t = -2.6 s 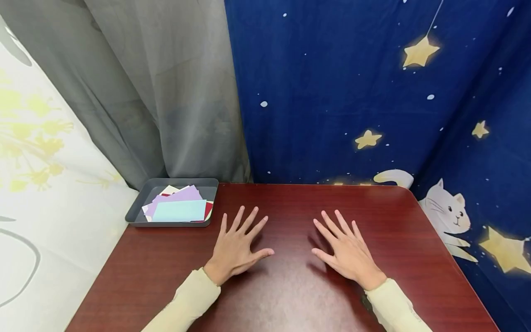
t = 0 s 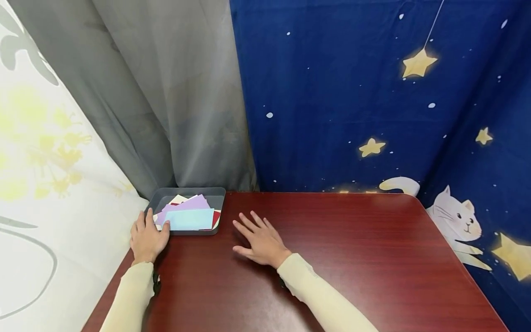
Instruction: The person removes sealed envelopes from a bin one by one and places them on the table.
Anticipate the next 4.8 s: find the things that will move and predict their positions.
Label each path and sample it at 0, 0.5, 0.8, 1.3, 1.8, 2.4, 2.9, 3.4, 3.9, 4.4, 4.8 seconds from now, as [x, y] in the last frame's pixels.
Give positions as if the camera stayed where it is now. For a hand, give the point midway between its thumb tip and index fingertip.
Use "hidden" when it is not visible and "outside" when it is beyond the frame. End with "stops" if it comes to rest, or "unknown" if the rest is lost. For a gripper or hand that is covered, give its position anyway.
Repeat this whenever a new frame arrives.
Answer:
dark gray tray: [185, 210] [185, 211] [186, 212] [194, 216] [199, 220] [219, 224] [237, 229] [258, 233] [272, 238] [281, 239] [286, 239]
left hand: [151, 216] [141, 219] [143, 219] [152, 219] [157, 227] [179, 230] [199, 234] [219, 239] [235, 244] [244, 246] [246, 246]
right hand: [228, 235] [212, 237] unknown

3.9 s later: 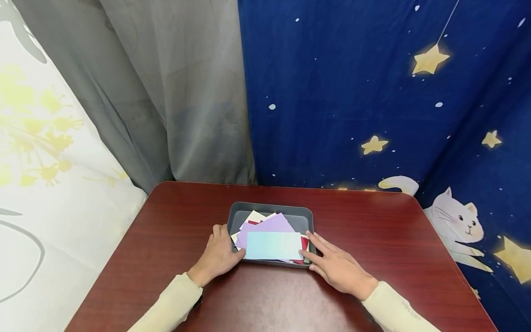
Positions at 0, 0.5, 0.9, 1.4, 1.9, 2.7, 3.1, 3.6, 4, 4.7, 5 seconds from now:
dark gray tray: [270, 234] [280, 236] [284, 236] stops
light blue envelope: [274, 245] [274, 245] [274, 245] [274, 245] [274, 245] [274, 245] [286, 242] [286, 241] [285, 239] stops
left hand: [231, 239] [241, 241] [243, 241] [236, 238] [237, 238] [237, 228] stops
right hand: [301, 261] [312, 262] [316, 263] [319, 261] [321, 255] [289, 242] [280, 250] stops

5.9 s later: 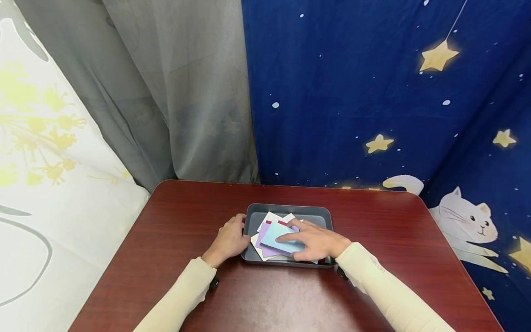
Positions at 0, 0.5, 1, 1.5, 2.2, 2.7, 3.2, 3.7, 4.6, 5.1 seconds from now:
light blue envelope: [290, 240] [293, 235] [303, 226] [319, 215] [340, 211] [347, 213] [347, 216] stops
right hand: [281, 249] [286, 243] [295, 234] [310, 224] [330, 215] [336, 215] stops

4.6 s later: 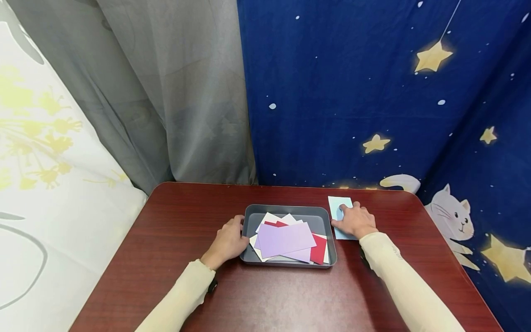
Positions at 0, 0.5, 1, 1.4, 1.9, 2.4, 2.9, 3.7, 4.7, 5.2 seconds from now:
lavender envelope: [286, 240] [286, 240] [286, 240] [286, 240] [286, 240] [286, 240] [286, 240] [287, 239] [291, 232] [300, 223]
right hand: [333, 216] [334, 213] [335, 207] [326, 207] [303, 216] [287, 234] [281, 244] [280, 245] [286, 239] [295, 230]

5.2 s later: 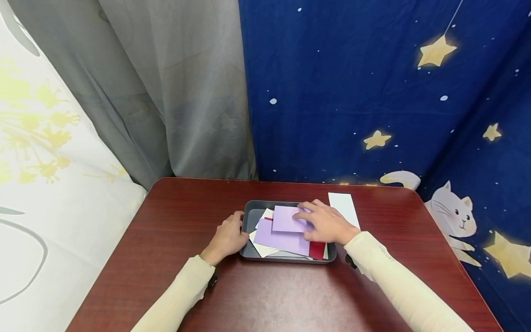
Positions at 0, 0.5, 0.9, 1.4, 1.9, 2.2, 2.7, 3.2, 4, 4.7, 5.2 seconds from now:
lavender envelope: [300, 219] [313, 214] [322, 210] [338, 207] [352, 209] [362, 211] [372, 212] stops
right hand: [295, 227] [307, 220] [315, 216] [331, 212] [345, 212] [354, 212] [363, 212] [366, 213] [365, 213] [356, 209] [335, 208]

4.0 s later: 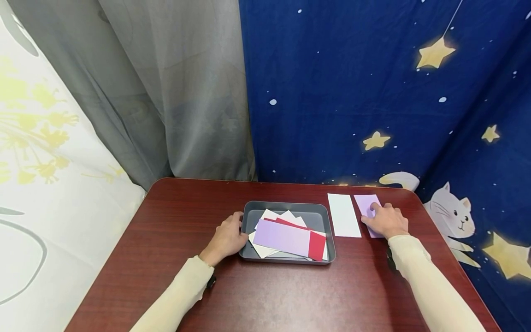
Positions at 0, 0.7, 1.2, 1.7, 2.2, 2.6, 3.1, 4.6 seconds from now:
right hand: [364, 213] [355, 210] [334, 209] [308, 214] [290, 224] [276, 232] [270, 241] [276, 237]

